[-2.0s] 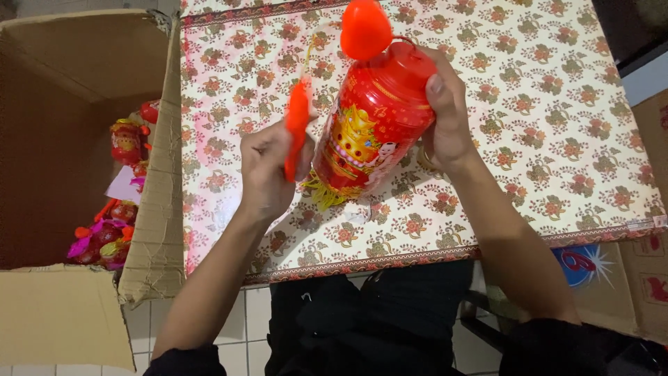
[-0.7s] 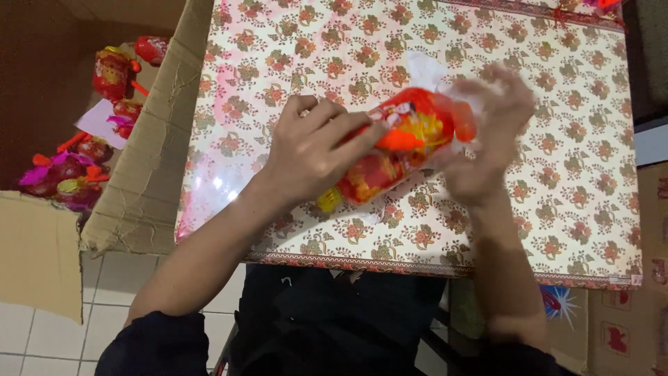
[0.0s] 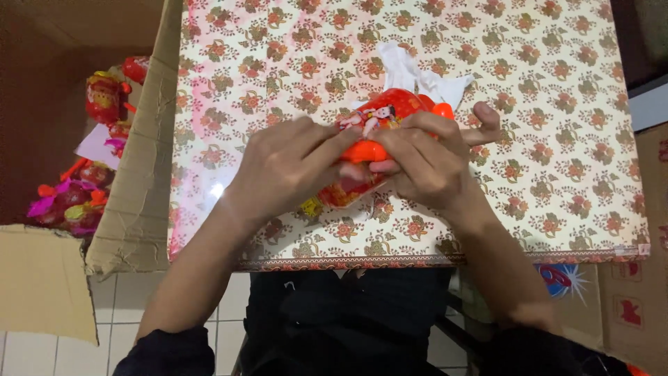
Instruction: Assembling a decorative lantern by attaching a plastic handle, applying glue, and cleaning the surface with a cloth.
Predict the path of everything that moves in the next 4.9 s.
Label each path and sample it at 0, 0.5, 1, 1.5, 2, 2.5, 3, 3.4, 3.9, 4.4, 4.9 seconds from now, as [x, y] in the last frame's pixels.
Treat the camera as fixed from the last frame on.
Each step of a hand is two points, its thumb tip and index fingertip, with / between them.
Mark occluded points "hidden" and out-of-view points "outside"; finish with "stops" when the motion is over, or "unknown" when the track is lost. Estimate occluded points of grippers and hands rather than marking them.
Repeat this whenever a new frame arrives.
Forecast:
orange plastic handle tube: [350, 153] [333, 136] [339, 132] [338, 133] [341, 140] [337, 143] [329, 131] [308, 113] [338, 147] [392, 154] [481, 150]
small orange handle cap: hidden [392, 144] [401, 143] [397, 146] [388, 151] [380, 147] [410, 142] [412, 178] [415, 222] stops
blue and white batteries: hidden hidden hidden hidden hidden hidden [373, 120] [326, 100] [403, 151] [516, 178] [502, 174]
left hand: [360, 159]/[358, 136] [307, 129]/[317, 124] [329, 140]/[316, 118] [336, 141]/[326, 117] [354, 162]/[339, 131] [350, 165]/[331, 131] [313, 121]/[317, 146] [292, 112]/[315, 137] [354, 171]/[346, 136] [406, 176]/[390, 141] [490, 166]/[467, 146]
right hand: [358, 174]/[362, 133] [379, 155]/[385, 125] [382, 147]/[396, 119] [390, 159]/[393, 127] [376, 158]/[385, 130] [378, 151]/[380, 134] [396, 146]/[412, 124] [370, 127]/[373, 116] [372, 160]/[378, 142] [447, 172]/[452, 157] [463, 180]/[463, 159]

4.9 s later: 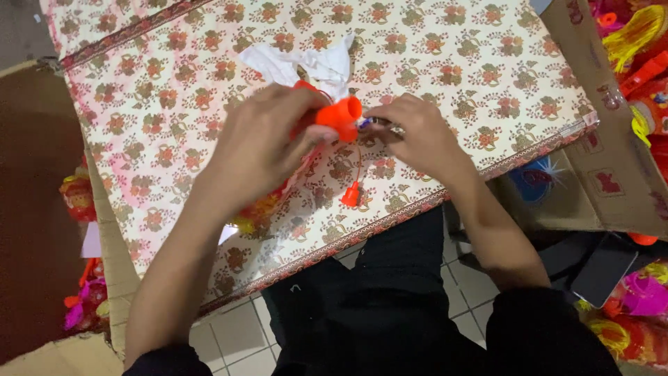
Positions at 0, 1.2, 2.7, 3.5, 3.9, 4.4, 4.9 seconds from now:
orange plastic handle tube: [332, 115] [359, 106] [160, 131] [197, 179] [151, 162] [178, 143] [190, 146]
small orange handle cap: [352, 195] [352, 195] [352, 195] [285, 172] [225, 123] [237, 121] [229, 129]
blue and white batteries: [374, 123] [390, 115] [378, 116] stops
left hand: [336, 129]/[329, 114] [341, 111]/[372, 93] [164, 146]/[171, 116] [203, 188]/[192, 161] [152, 179]/[161, 134] [182, 152]/[167, 128] [190, 154]/[190, 134]
right hand: [376, 136]/[363, 117] [381, 133]/[368, 117] [389, 122]/[388, 108] [291, 178]/[287, 171] [233, 131]/[222, 104] [242, 130]/[239, 108] [227, 139]/[217, 121]

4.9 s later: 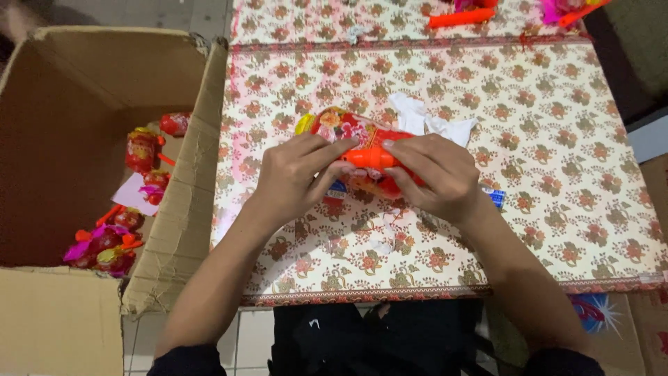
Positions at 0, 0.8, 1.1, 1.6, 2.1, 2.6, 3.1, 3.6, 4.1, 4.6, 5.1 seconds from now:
orange plastic handle tube: [353, 158] [346, 149] [338, 142] [341, 143] [339, 142] [339, 140] [337, 138] [337, 138] [342, 133] stops
small orange handle cap: [388, 158] [389, 154] [387, 154] [389, 153] [388, 147] [387, 146] [386, 149] [390, 148] [396, 149] stops
left hand: [351, 164]/[352, 148] [342, 156]/[347, 131] [320, 133]/[324, 114] [308, 133]/[325, 99] [319, 132]/[325, 109] [321, 134]/[328, 112] [311, 129]/[325, 102] [324, 133]/[304, 97] [308, 132]/[300, 92] [312, 134]/[303, 99] [313, 136]/[304, 100]
right hand: [387, 166]/[387, 149] [381, 161]/[383, 146] [386, 164]/[388, 150] [389, 158]/[391, 146] [380, 151]/[387, 146] [380, 150]/[390, 143] [378, 151]/[389, 144] [384, 153]/[394, 141] [389, 156]/[401, 141] stops

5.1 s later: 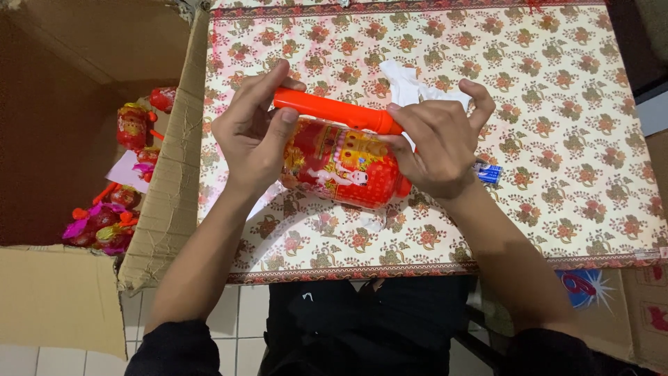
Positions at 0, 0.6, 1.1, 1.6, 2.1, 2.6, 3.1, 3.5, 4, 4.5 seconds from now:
red decorated plastic lantern: [339, 163] [339, 163] [339, 163] [339, 163] [339, 163] [356, 109] [351, 78] [352, 58] [384, 89] [367, 103]
orange plastic handle tube: [327, 109] [328, 110] [339, 118] [340, 122] [349, 131] [299, 79] [277, 75] [276, 80] [301, 90] [310, 98]
small orange handle cap: [389, 123] [387, 128] [404, 124] [403, 122] [401, 119] [318, 57] [251, 32] [246, 40] [272, 55] [292, 75]
white cloth: [417, 89] [417, 89] [417, 89] [417, 89] [417, 89] [427, 124] [434, 85] [358, 116] [442, 67] [416, 106]
left hand: [292, 108]/[281, 67] [298, 102]/[295, 73] [308, 122]/[297, 90] [317, 125]/[318, 112] [353, 144]/[334, 137] [335, 146]/[300, 94] [325, 104]/[319, 87] [329, 118]/[305, 107] [337, 115]/[319, 79] [369, 164]/[332, 85]
right hand: [377, 132]/[392, 111] [377, 133]/[389, 117] [395, 137]/[405, 111] [401, 134]/[406, 112] [388, 137]/[394, 100] [426, 95]/[426, 68] [420, 74]/[432, 65] [459, 81]/[449, 69] [421, 94]/[412, 72] [391, 158]/[383, 152]

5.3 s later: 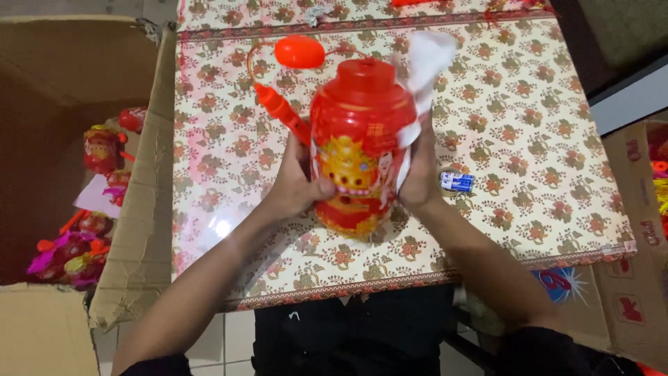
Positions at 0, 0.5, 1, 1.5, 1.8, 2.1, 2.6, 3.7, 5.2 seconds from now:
red decorated plastic lantern: [360, 146] [304, 111] [340, 144] [329, 150] [337, 140] [295, 131] [324, 174] [347, 161] [314, 141]
orange plastic handle tube: [289, 117] [247, 91] [292, 112] [296, 89] [280, 99] [252, 85] [301, 93] [300, 149] [272, 70]
small orange handle cap: [264, 93] [225, 64] [281, 91] [272, 79] [268, 73] [243, 68] [300, 78] [303, 144] hidden
white cloth: [424, 78] [334, 160] [417, 101] [401, 112] [403, 93] [308, 192] [403, 102] [411, 125] [334, 176]
left hand: [345, 191]/[330, 109] [267, 124]/[280, 93] [298, 129]/[325, 105] [284, 120]/[333, 132] [292, 113]/[319, 105] [248, 112]/[300, 91] [276, 113]/[336, 115] [341, 212]/[315, 132] [269, 127]/[316, 119]
right hand: [370, 146]/[363, 129] [343, 189]/[340, 132] [400, 146]/[394, 95] [382, 149]/[386, 115] [394, 129]/[386, 85] [319, 225]/[303, 212] [410, 123]/[406, 100] [427, 145]/[422, 123] [344, 218]/[319, 192]

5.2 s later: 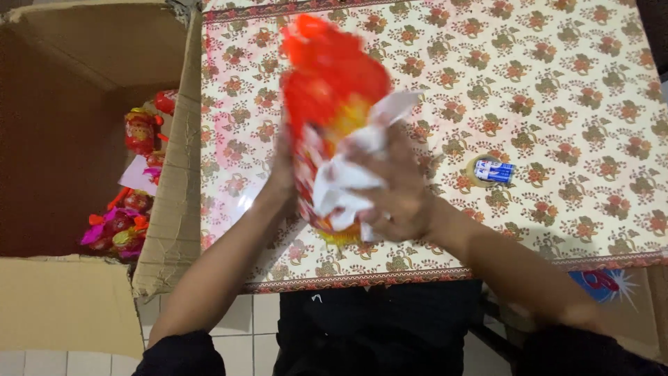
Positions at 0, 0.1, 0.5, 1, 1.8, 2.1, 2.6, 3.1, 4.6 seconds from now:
red decorated plastic lantern: [334, 131] [349, 146] [377, 144] [363, 161] [363, 153] [382, 140] [340, 100] [347, 159] [393, 101]
orange plastic handle tube: [292, 52] [318, 61] [355, 62] hidden hidden [367, 59] hidden hidden [322, 77]
white cloth: [355, 167] [374, 152] [438, 94] [424, 114] [396, 129] [441, 93] [349, 153] [411, 127] [452, 110]
left hand: [288, 114]/[339, 104] [306, 120]/[346, 115] [346, 127]/[374, 125] [324, 153]/[372, 130] [316, 132]/[364, 130] [338, 111]/[359, 142] [305, 115]/[350, 116] [306, 126]/[352, 122] [390, 169]/[337, 91]
right hand: [364, 212]/[339, 183] [378, 194]/[360, 157] [436, 131]/[430, 87] [417, 180]/[350, 100] [384, 156]/[359, 123] [446, 116]/[445, 68] [352, 202]/[332, 181] [398, 184]/[403, 137] [440, 133]/[466, 83]

